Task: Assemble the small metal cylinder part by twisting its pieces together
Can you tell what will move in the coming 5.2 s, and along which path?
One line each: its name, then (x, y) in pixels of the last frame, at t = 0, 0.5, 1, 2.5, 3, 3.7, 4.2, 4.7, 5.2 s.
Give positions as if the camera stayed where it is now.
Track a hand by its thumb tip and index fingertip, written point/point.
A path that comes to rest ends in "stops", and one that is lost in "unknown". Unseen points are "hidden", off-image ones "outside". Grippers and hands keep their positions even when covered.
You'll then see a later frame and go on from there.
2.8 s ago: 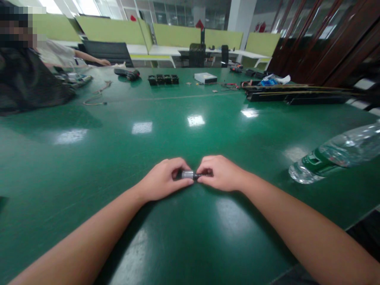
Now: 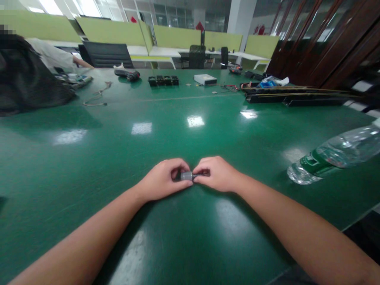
right hand: (195, 179)/(193, 177) (197, 179)/(194, 177) (199, 179)/(196, 177) (210, 178)/(207, 175) (213, 177)/(209, 173) (201, 180)/(195, 175) (199, 180)/(195, 177) stops

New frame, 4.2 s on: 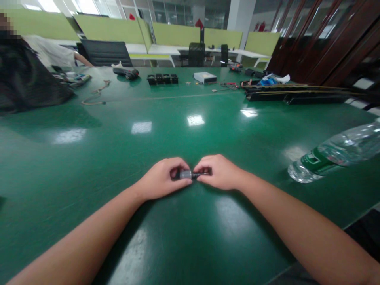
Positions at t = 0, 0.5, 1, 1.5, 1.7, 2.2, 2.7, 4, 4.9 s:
right hand: (199, 179)/(194, 176) (195, 180)/(194, 177) (198, 179)/(195, 177) (201, 180)/(197, 178) (201, 180)/(198, 177) (203, 179)/(202, 177) (212, 176)/(210, 172) (200, 174)/(192, 168) (194, 175)/(192, 172)

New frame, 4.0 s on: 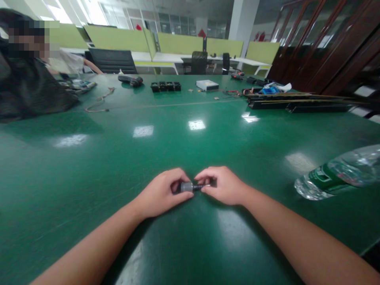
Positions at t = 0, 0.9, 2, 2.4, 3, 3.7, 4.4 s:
right hand: (203, 189)/(195, 182) (197, 190)/(195, 187) (199, 189)/(196, 187) (200, 190)/(197, 187) (200, 190)/(198, 186) (213, 187)/(212, 185) (202, 190)/(195, 181)

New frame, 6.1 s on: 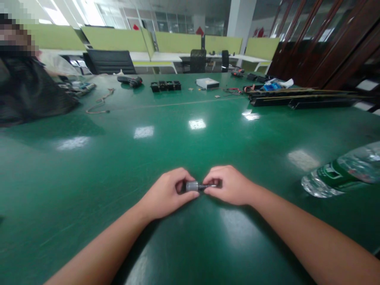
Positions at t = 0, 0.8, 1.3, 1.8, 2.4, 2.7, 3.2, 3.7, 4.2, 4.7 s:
right hand: (207, 191)/(204, 189) (211, 190)/(209, 187) (222, 185)/(219, 182) (209, 189)/(206, 185) (205, 190)/(201, 188) (204, 192)/(201, 188) (206, 191)/(202, 189) (207, 193)/(205, 189) (208, 191)/(205, 189) (212, 190)/(210, 188)

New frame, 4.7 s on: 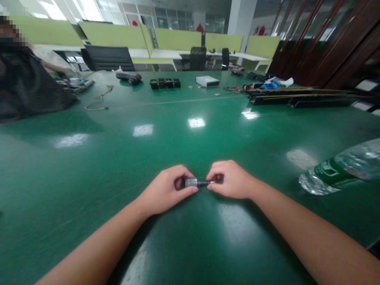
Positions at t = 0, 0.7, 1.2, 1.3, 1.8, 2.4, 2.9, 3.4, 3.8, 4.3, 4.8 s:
right hand: (210, 187)/(208, 185) (222, 180)/(220, 179) (216, 183)/(214, 182) (212, 185)/(210, 182) (206, 186)/(199, 177) (202, 186)/(199, 185) (204, 187)/(201, 186) (207, 187)/(203, 186) (209, 187)/(204, 185) (211, 186)/(206, 185) (211, 187)/(209, 184)

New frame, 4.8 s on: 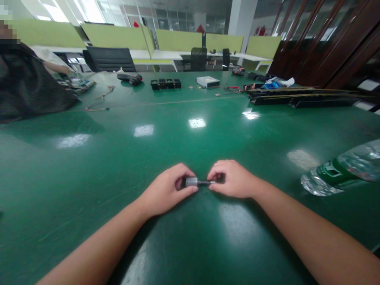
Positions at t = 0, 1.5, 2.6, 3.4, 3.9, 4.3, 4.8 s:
right hand: (212, 188)/(209, 184) (204, 189)/(201, 186) (204, 189)/(201, 187) (208, 189)/(204, 187) (211, 188)/(207, 186) (213, 187)/(209, 184) (220, 180)/(216, 178)

